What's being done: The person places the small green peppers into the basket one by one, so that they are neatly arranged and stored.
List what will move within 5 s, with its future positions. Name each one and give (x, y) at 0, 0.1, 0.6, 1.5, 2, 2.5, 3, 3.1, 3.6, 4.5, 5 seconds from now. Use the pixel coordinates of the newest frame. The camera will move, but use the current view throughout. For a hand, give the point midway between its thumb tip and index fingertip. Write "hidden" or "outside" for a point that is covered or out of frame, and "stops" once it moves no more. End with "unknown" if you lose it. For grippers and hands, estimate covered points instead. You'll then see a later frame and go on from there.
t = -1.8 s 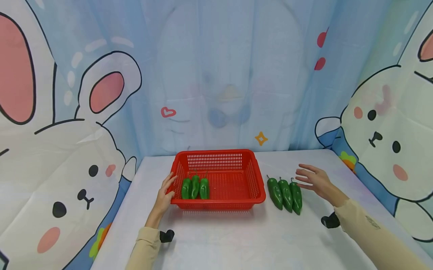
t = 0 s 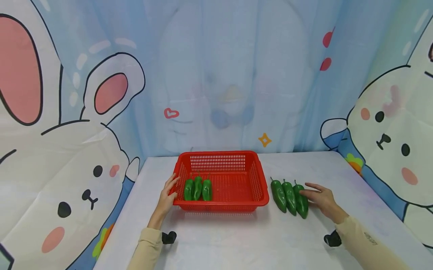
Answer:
small green pepper: (301, 200) (301, 200) (301, 197) (307, 181) (304, 176) (294, 173) (277, 172) (273, 172) (254, 173) (225, 179) (219, 186)
right hand: (312, 186) (312, 187) (314, 184) (321, 168) (319, 163) (309, 161) (291, 159) (287, 159) (267, 161) (239, 166) (233, 173)

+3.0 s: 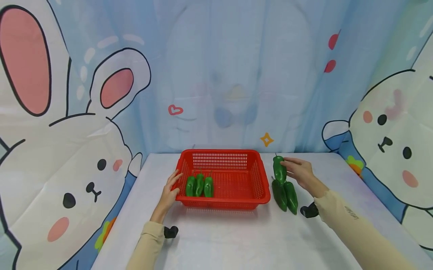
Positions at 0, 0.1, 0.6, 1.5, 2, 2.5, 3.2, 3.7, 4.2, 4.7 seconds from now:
small green pepper: (279, 170) (275, 170) (257, 171) (228, 177) (222, 183) (221, 187) stops
right hand: (293, 159) (289, 159) (269, 160) (241, 165) (235, 172) (233, 178) (232, 179) (236, 173) (256, 159) (285, 158)

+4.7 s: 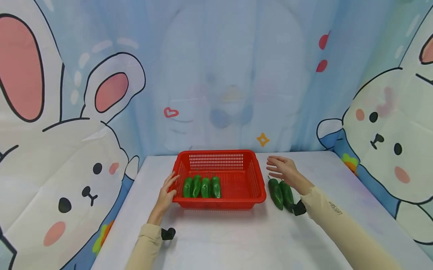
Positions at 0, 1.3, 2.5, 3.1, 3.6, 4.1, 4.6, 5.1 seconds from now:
small green pepper: (287, 196) (287, 196) (285, 195) (289, 187) (286, 178) (275, 170) (258, 166) (243, 169)
right hand: (279, 157) (304, 176) (297, 184) (301, 176) (300, 167) (288, 159) (270, 155) (255, 158)

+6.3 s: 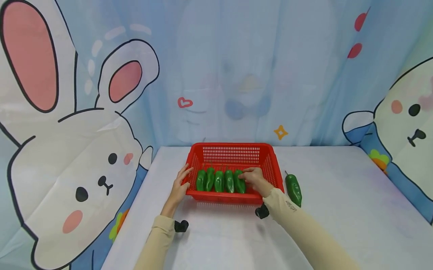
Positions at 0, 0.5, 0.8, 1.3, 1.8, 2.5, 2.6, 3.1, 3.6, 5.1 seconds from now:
small green pepper: (293, 190) (293, 190) (293, 190) (293, 190) (293, 190) (293, 190) (293, 190) (296, 191) (297, 187) (270, 165)
right hand: (252, 173) (253, 173) (266, 159) (315, 166) (314, 169) (311, 176) (310, 177) (307, 179) (309, 176) (284, 154)

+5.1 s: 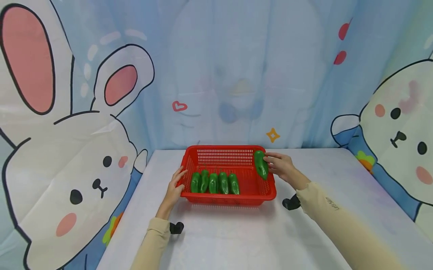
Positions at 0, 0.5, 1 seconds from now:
small green pepper: (261, 165) (246, 167) (240, 175)
right hand: (275, 155) (260, 156) (254, 163)

